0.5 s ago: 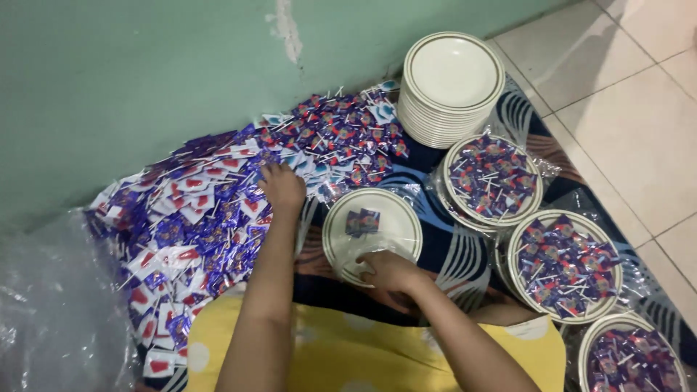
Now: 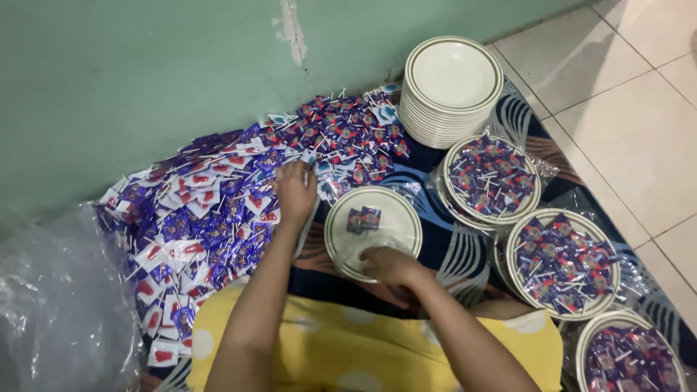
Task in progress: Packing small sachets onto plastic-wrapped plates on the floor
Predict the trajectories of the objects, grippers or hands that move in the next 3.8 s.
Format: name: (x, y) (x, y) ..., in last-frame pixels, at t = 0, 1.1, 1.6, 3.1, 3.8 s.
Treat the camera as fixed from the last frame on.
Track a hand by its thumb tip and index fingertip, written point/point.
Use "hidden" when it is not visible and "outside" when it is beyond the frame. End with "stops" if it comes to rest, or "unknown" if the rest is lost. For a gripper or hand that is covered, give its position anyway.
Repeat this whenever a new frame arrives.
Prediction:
small bunch of purple sachets: (302, 172) (370, 226) stops
left hand: (312, 177)/(310, 172) (384, 260)/(376, 242) (366, 270)/(369, 260) (338, 245)/(343, 243) (385, 260)/(378, 260)
right hand: (366, 271)/(364, 261) (406, 234)/(405, 228) (401, 236)/(401, 231) (402, 226)/(402, 219) (404, 226)/(401, 220)

